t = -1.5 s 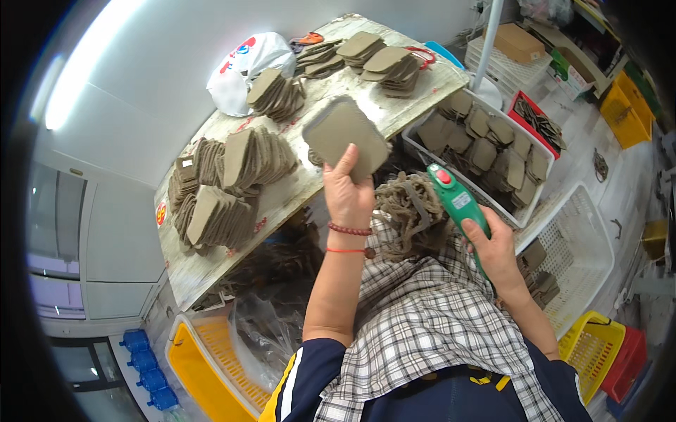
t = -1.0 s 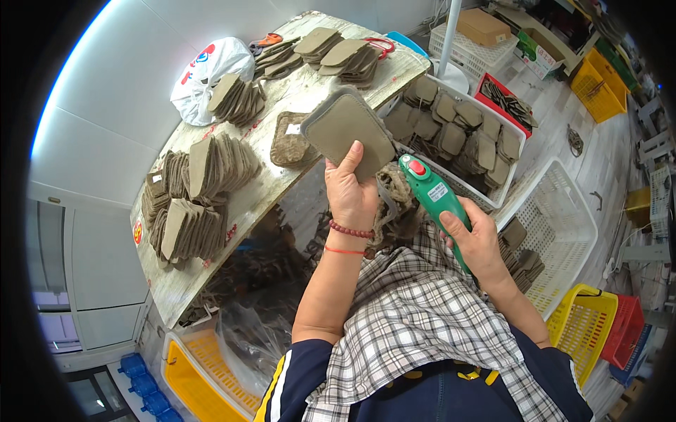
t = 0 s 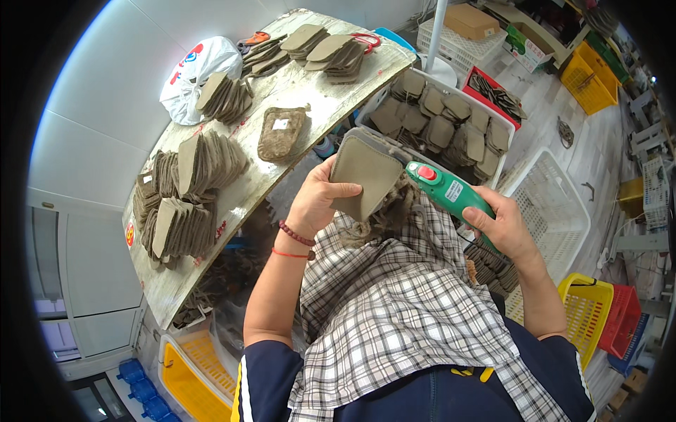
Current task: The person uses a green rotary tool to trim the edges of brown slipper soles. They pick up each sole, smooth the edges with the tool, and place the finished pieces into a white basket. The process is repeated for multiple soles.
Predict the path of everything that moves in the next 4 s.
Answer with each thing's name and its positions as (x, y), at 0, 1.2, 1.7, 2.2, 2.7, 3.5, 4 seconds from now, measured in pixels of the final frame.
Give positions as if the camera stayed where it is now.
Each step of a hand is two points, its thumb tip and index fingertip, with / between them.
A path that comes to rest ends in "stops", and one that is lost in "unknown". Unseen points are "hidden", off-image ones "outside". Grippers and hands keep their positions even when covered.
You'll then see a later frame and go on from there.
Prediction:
green rotary cutting tool: (449, 191) (431, 204) (434, 210) (411, 190) (421, 192) (421, 203) (436, 184)
brown slipper sole: (365, 174) (342, 202) (360, 215) (368, 219) (359, 210) (329, 172) (311, 179)
left hand: (360, 187)/(361, 154) (332, 190)/(331, 183) (354, 204)/(357, 186) (360, 197)/(360, 144) (363, 194)/(366, 146) (304, 169)/(301, 160) (279, 178)/(273, 167)
right hand: (463, 212)/(461, 197) (447, 215)/(440, 213) (449, 225)/(445, 212) (429, 202)/(423, 190) (435, 204)/(429, 197) (432, 216)/(426, 209) (445, 198)/(440, 191)

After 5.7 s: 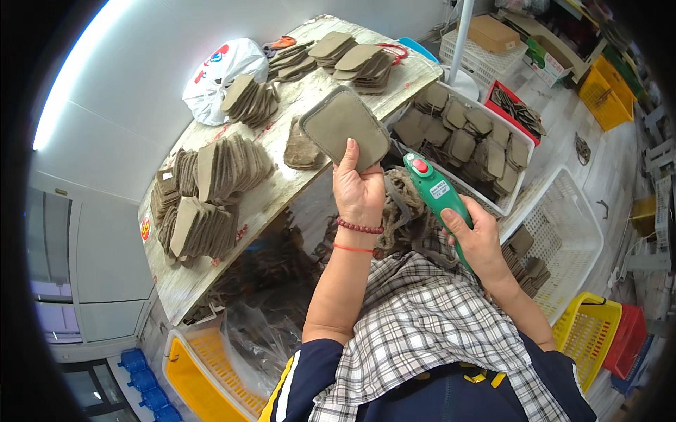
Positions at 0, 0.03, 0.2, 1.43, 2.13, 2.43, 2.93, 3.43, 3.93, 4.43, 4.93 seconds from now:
green rotary cutting tool: (439, 195) (440, 195) (443, 192) (469, 210) (461, 210) (460, 219) (451, 223) (443, 197) (445, 213) (443, 204) (472, 202)
brown slipper sole: (344, 129) (346, 129) (361, 128) (392, 183) (387, 208) (373, 204) (388, 221) (395, 220) (360, 166) (377, 174) (349, 117)
left hand: (347, 141)/(343, 132) (350, 141)/(346, 131) (366, 141)/(359, 131) (382, 196)/(381, 170) (377, 211)/(377, 189) (366, 191)/(363, 184) (387, 207)/(386, 197) (391, 205)/(392, 191) (370, 173)/(358, 158) (395, 184)/(387, 166) (346, 123)/(330, 110)
right hand: (445, 211)/(443, 201) (445, 211)/(444, 201) (448, 209)/(446, 199) (480, 230)/(481, 210) (475, 223)/(466, 221) (474, 234)/(469, 227) (464, 241)/(462, 225) (458, 210)/(450, 210) (452, 227)/(450, 221) (452, 219)/(451, 211) (479, 214)/(475, 211)

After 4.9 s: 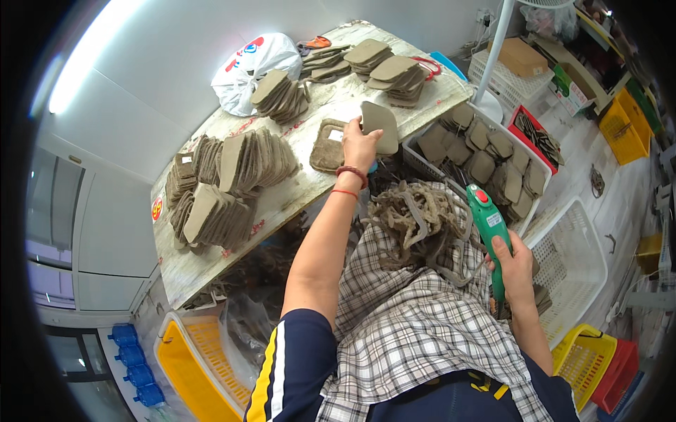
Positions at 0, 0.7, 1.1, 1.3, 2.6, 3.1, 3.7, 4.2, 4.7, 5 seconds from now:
green rotary cutting tool: (490, 225) (475, 219) (463, 214) (472, 213) (491, 231) (487, 232) (479, 248) (470, 245) (458, 233) (487, 230)
brown slipper sole: (330, 146) (298, 121) (381, 135) (404, 132) (431, 198) (424, 221) (407, 227) (423, 243) (419, 252) (374, 137)
left hand: (376, 132)/(362, 117) (304, 140)/(302, 126) (380, 151)/(374, 138) (403, 150)/(395, 137) (415, 204)/(414, 181) (408, 220)/(413, 197) (396, 213)/(397, 204) (415, 232)/(415, 222) (412, 234)/(415, 223) (364, 142)/(359, 133)
right hand: (496, 238)/(491, 234) (479, 231)/(476, 223) (467, 231)/(465, 222) (476, 230)/(473, 222) (498, 251)/(500, 235) (496, 245)/(489, 238) (491, 262)/(485, 254) (482, 263)/(479, 249) (472, 246)/(466, 242) (496, 240)/(487, 242)

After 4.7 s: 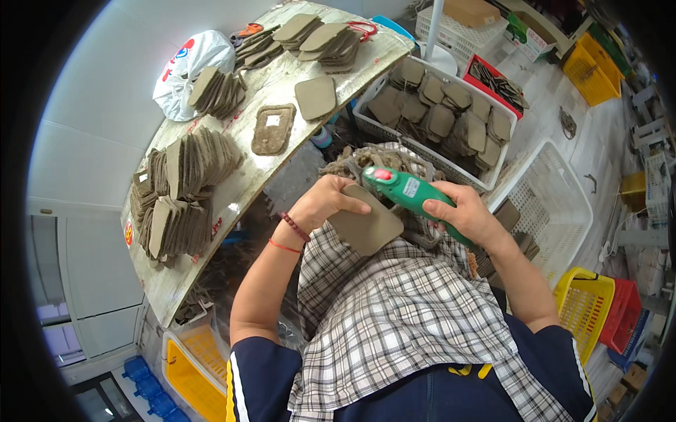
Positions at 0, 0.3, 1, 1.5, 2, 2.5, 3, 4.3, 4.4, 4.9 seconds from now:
green rotary cutting tool: (412, 192) (446, 184) (436, 186) (424, 172) (426, 164) (444, 145) (457, 168) (440, 196) (437, 198) (424, 199)
brown slipper sole: (365, 220) (300, 109) (313, 97) stops
brown slipper sole: (274, 129) (274, 129) (275, 125) (314, 110) (338, 89) (375, 113) (367, 137) (345, 182) (347, 186) (366, 209)
left hand: (364, 202)/(366, 189) (300, 118)/(295, 109) (276, 144)/(271, 131) (314, 122)/(312, 114) (338, 106)/(333, 96) (374, 133)/(370, 118) (355, 150)/(352, 129) (336, 165)/(334, 159) (339, 169)/(338, 162) (365, 192)/(364, 181)
right hand: (430, 203)/(424, 200) (457, 193)/(450, 196) (447, 196)/(442, 198) (430, 190)/(430, 177) (432, 185)/(431, 171) (451, 166)/(448, 154) (468, 186)/(461, 174) (456, 211)/(449, 205) (453, 213)/(447, 204) (440, 216)/(436, 202)

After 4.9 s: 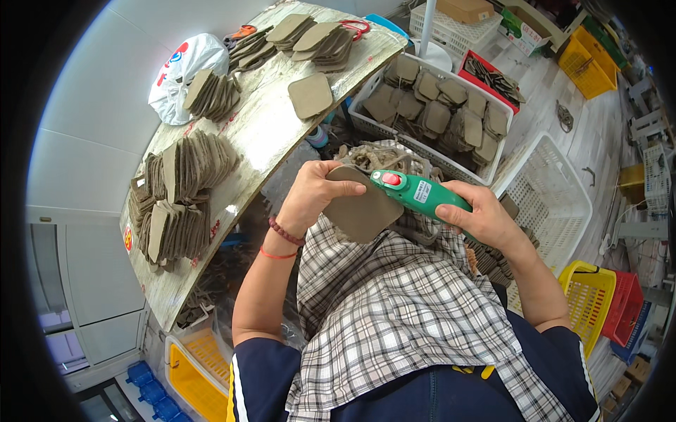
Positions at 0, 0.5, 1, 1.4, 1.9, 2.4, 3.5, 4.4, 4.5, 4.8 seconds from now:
green rotary cutting tool: (420, 194) (416, 202) (393, 191) (441, 181) (416, 179) (379, 131) (303, 94) (308, 90) stops
brown slipper sole: (362, 206) (326, 208) (345, 205) (296, 91) (284, 87) (267, 100) (255, 231) (206, 288) (203, 296) (199, 306)
bunch of brown fabric trimmings: (382, 162) (382, 162) (382, 162) (382, 162) (382, 162) (382, 162) (382, 162) (281, 179) (262, 184) (235, 254)
left hand: (361, 190)/(360, 178) (322, 191)/(321, 183) (334, 180)/(334, 174) (294, 99)/(289, 96) (296, 90)/(264, 88) (273, 104)/(269, 103) (257, 235)/(251, 219) (206, 297)/(197, 284) (203, 305)/(194, 293) (200, 312)/(190, 298)
right hand: (437, 211)/(433, 197) (429, 215)/(424, 207) (412, 208)/(409, 199) (451, 195)/(445, 190) (439, 201)/(440, 191) (402, 161)/(414, 153) (339, 104)/(347, 84) (308, 158)/(301, 150) (287, 159)/(282, 153) (266, 237)/(262, 196)

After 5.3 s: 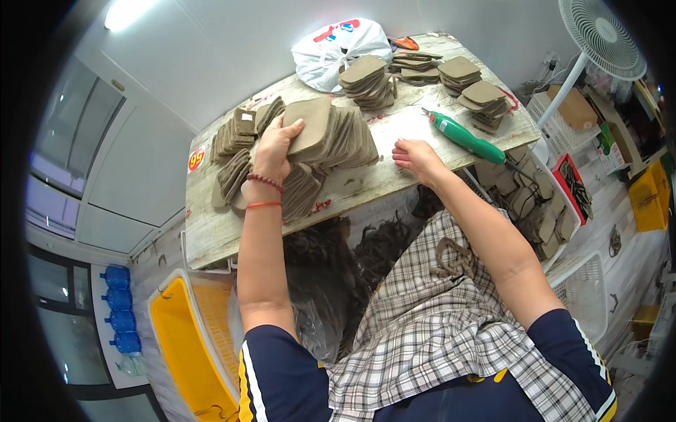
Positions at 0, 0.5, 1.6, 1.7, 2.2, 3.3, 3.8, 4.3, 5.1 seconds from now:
stack of brown slipper soles: (343, 137) (345, 141) (400, 143) (400, 143) (407, 131) (598, 233) (578, 304) (565, 289) (559, 283)
left hand: (305, 121)/(301, 113) (319, 115)/(309, 118) (373, 157)/(363, 150) (376, 153)/(367, 148) (384, 165)/(363, 142) (572, 218)/(567, 198) (572, 292)/(572, 285) (554, 279)/(548, 277) (576, 286)/(580, 288)
right hand: (399, 138)/(393, 147) (364, 114)/(363, 135) (416, 127)/(435, 122) (411, 137)/(423, 131) (428, 148)/(440, 118) (594, 244)/(596, 242) (585, 313)/(572, 330) (575, 298)/(563, 309) (561, 285)/(564, 300)

